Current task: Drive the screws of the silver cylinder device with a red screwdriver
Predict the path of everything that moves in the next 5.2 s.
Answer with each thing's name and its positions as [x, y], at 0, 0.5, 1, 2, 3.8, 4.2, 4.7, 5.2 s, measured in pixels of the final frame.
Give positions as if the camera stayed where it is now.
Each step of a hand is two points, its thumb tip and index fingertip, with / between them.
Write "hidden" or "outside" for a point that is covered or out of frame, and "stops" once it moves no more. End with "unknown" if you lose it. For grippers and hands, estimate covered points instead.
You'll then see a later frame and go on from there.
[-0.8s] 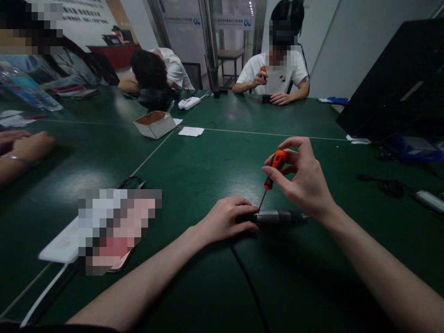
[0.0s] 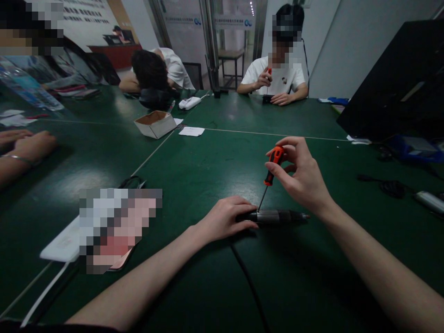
red and black screwdriver: [273, 167] [273, 168] [268, 167] [275, 164] hidden hidden [272, 194] [262, 201]
silver and black corded cylinder device: [268, 216] [268, 218] [268, 217] [268, 218] outside outside outside hidden
left hand: [258, 227]/[259, 210] [258, 227]/[259, 211] [257, 227]/[258, 211] [256, 228]/[260, 212] [251, 206]/[256, 204] [251, 206]/[257, 203] [245, 202]/[251, 201] [247, 202]/[251, 204]
right hand: [267, 165]/[276, 147] [264, 168]/[278, 148] [268, 167]/[267, 145] [275, 161]/[275, 147] unknown

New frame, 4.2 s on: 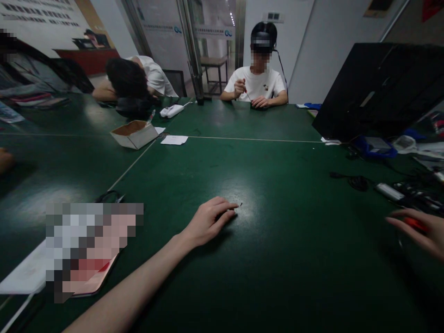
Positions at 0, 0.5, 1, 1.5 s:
red and black screwdriver: hidden [254, 198] [245, 205] [243, 206]

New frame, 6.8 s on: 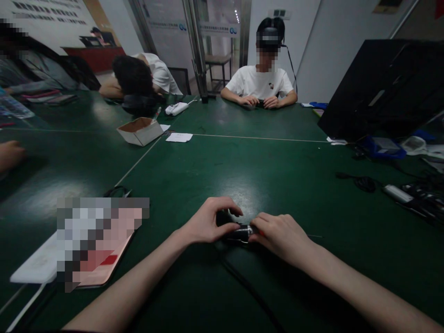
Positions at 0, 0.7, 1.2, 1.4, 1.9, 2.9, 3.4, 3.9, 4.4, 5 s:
red and black screwdriver: hidden [257, 223] [264, 187] [269, 187] [266, 201] [249, 216] [245, 219] [241, 226] [249, 223] [253, 227]
left hand: [240, 227]/[242, 218] [241, 242]/[239, 230] [240, 241]/[244, 233] [240, 240]/[244, 233] [240, 238]/[243, 233] [239, 236]/[235, 235] [239, 238]/[240, 236] [242, 238]/[242, 236] [244, 238]/[244, 233] [245, 242]/[251, 231]
right hand: [253, 236]/[254, 230] [252, 231]/[245, 221] [252, 192]/[253, 170] [249, 198]/[262, 177] [242, 205]/[255, 193] [228, 227]/[238, 219] [247, 233]/[235, 227] [238, 234]/[236, 225] [244, 228]/[239, 221] [244, 233]/[251, 229]

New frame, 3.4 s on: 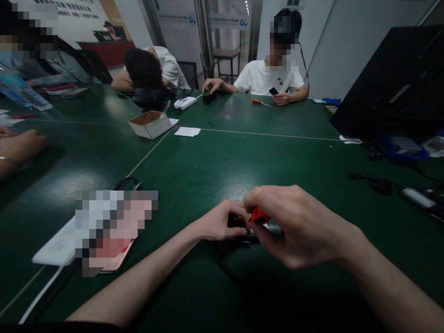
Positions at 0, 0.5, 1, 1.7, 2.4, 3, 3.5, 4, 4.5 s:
red and black screwdriver: [258, 216] [253, 223] [262, 220] [266, 224] [261, 221] [260, 220] [257, 221] [262, 210] [262, 206]
silver and black corded cylinder device: [259, 230] [262, 229] [263, 229] [259, 230] [259, 231] [258, 230] [258, 231] [261, 224] [260, 221]
left hand: [247, 234]/[248, 232] [250, 235]/[251, 232] [253, 235]/[252, 229] [254, 238]/[260, 228] [249, 236]/[255, 232] [250, 235]/[258, 230] [252, 239]/[256, 231] [254, 231]/[254, 229] [253, 223]/[254, 228]
right hand: [259, 230]/[248, 224] [250, 231]/[248, 221] [257, 225]/[252, 217] [257, 230]/[264, 226] [261, 226]/[254, 223] [263, 228]/[255, 224] [262, 227]/[256, 226] [258, 217]/[257, 209] [253, 214]/[255, 203]

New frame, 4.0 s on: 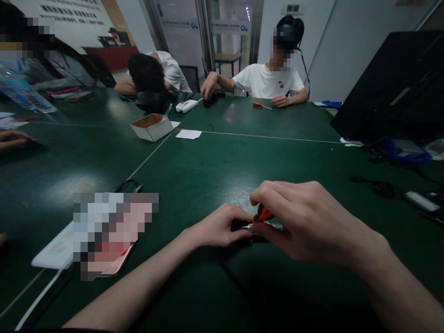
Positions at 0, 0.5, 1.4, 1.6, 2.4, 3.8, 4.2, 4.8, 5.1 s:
red and black screwdriver: [263, 214] [263, 210] [263, 202] [264, 206] [264, 201] [263, 205] [261, 205] [262, 206] [264, 211]
left hand: [254, 235]/[254, 233] [253, 227]/[255, 232] [250, 222]/[254, 224] [252, 225]/[254, 225] [253, 225]/[255, 223] [253, 225]/[257, 220] [252, 225]/[255, 223] [253, 225]/[256, 221] [252, 225]/[257, 219]
right hand: [258, 221]/[258, 213] [253, 218]/[256, 207] [263, 211]/[257, 204] [253, 212]/[257, 203] [258, 210]/[259, 201] [259, 213]/[261, 209] [263, 210]/[255, 207] [270, 215]/[257, 211] [255, 217]/[263, 209]

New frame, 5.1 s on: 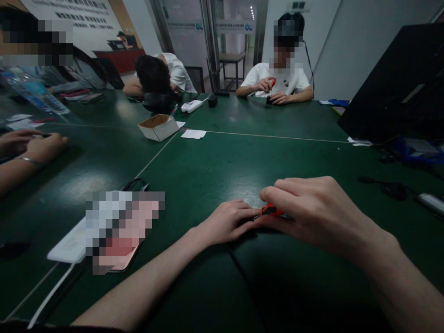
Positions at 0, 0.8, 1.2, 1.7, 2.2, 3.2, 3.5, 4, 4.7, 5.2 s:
red and black screwdriver: [271, 211] [271, 211] [272, 203] [270, 203] [273, 206] [268, 198] [268, 198] [268, 199] [269, 200] [267, 204]
right hand: [262, 216]/[269, 208] [268, 214]/[271, 211] [275, 214]/[263, 204] [266, 213]/[268, 205] [262, 212]/[269, 205] [270, 209]/[254, 195] [268, 207]/[257, 195] [270, 211]/[254, 195] [270, 213]/[258, 198] [263, 212]/[261, 204]

